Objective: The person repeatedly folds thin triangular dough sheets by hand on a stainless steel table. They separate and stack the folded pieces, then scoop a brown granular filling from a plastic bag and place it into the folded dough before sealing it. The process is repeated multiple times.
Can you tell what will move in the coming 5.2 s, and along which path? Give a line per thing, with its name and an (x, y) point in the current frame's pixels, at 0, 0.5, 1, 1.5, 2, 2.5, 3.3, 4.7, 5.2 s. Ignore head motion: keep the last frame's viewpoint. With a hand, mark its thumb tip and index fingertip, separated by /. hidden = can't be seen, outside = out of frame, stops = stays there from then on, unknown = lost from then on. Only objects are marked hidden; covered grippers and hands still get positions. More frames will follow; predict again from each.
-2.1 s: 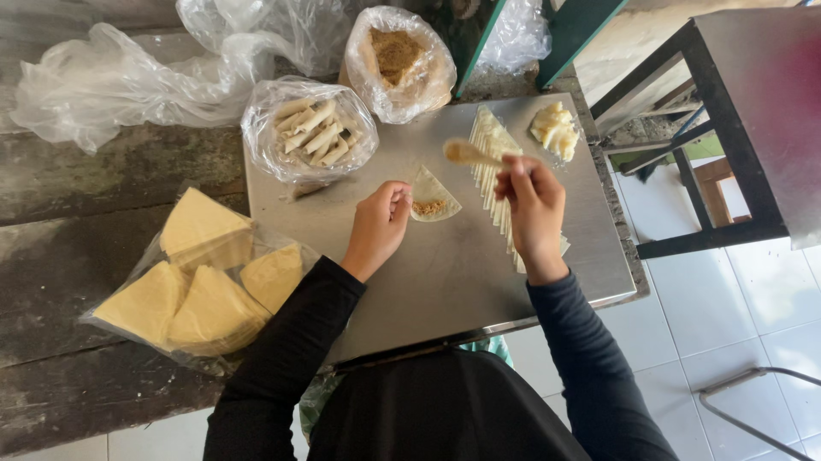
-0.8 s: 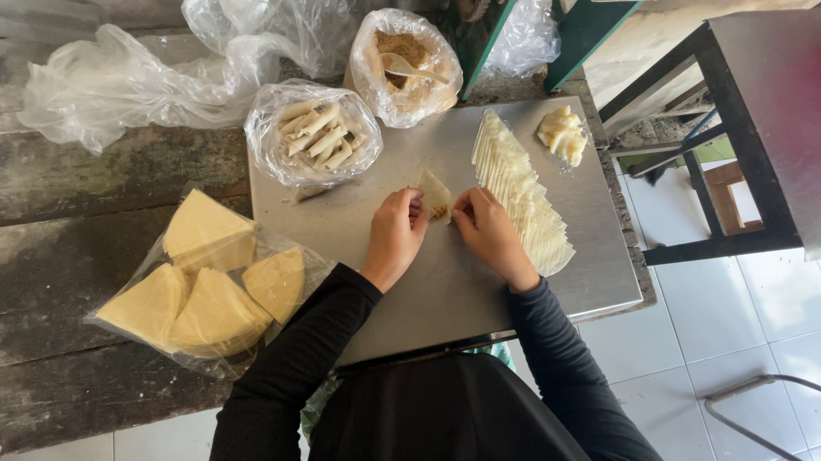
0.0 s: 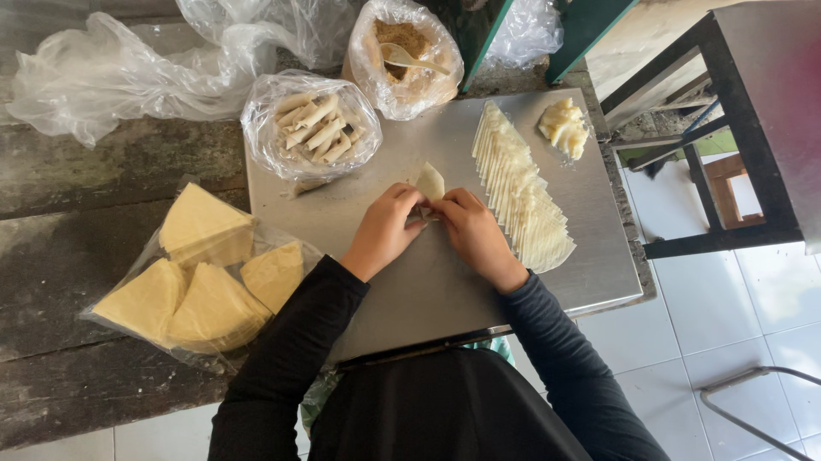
thin triangular dough sheet: (430, 191) (426, 182) (429, 188) (428, 186) (427, 181) (428, 192) (430, 167) hidden hidden
thin triangular dough sheet: hidden hidden hidden hidden hidden hidden hidden (544, 251) (555, 216)
left hand: (424, 221)/(423, 206) (428, 204)/(418, 201) (427, 202)/(418, 200) (425, 189)/(417, 190) (422, 181)/(415, 182) (420, 191)/(414, 192) (432, 166)/(419, 165) (500, 267)/(510, 262) (529, 258)/(533, 247)
right hand: (440, 217)/(432, 204) (437, 200)/(433, 198) (435, 196)/(438, 190) (431, 193)/(444, 186) (436, 179)/(442, 173) (437, 189)/(442, 183) (498, 170)/(502, 167) (553, 246)/(557, 241) (565, 216)/(561, 209)

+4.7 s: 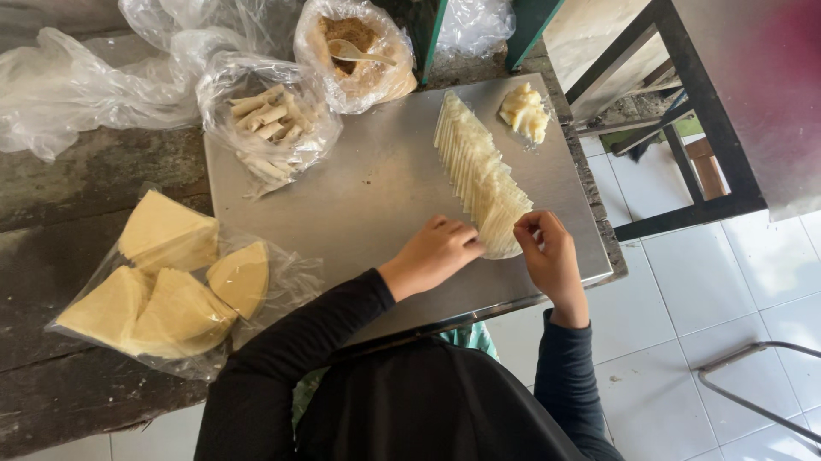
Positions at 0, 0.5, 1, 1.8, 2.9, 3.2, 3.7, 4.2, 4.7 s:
small plastic spoon: (355, 54) (355, 54) (355, 54) (350, 47) (367, 41) (376, 31) (418, 86) (412, 183) (418, 196)
thin triangular dough sheet: (508, 234) (517, 200) (398, 159) (398, 180) stops
left hand: (466, 253)/(475, 248) (493, 242)/(495, 231) (375, 178)/(374, 174) (382, 194)/(377, 182) (377, 188)/(373, 179) (375, 190)/(372, 179) stops
right hand: (517, 229)/(521, 224) (526, 199)/(523, 192) (412, 186)/(401, 167) (365, 49)/(373, 43) (379, 17)/(374, 22) (397, 14)/(390, 17) (466, 77)/(452, 79) (440, 189)/(434, 183) (446, 222)/(434, 210)

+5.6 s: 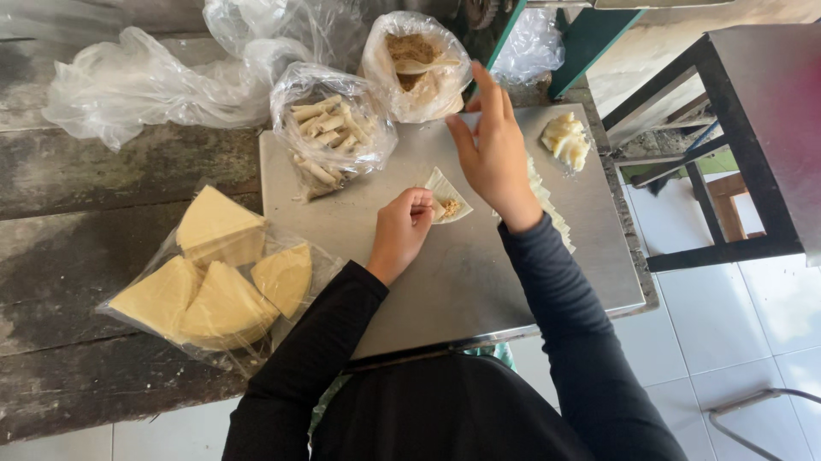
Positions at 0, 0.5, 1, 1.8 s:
right hand: (454, 124)/(478, 72) (474, 211)/(470, 208) (459, 204)/(453, 196) (449, 211)/(444, 205)

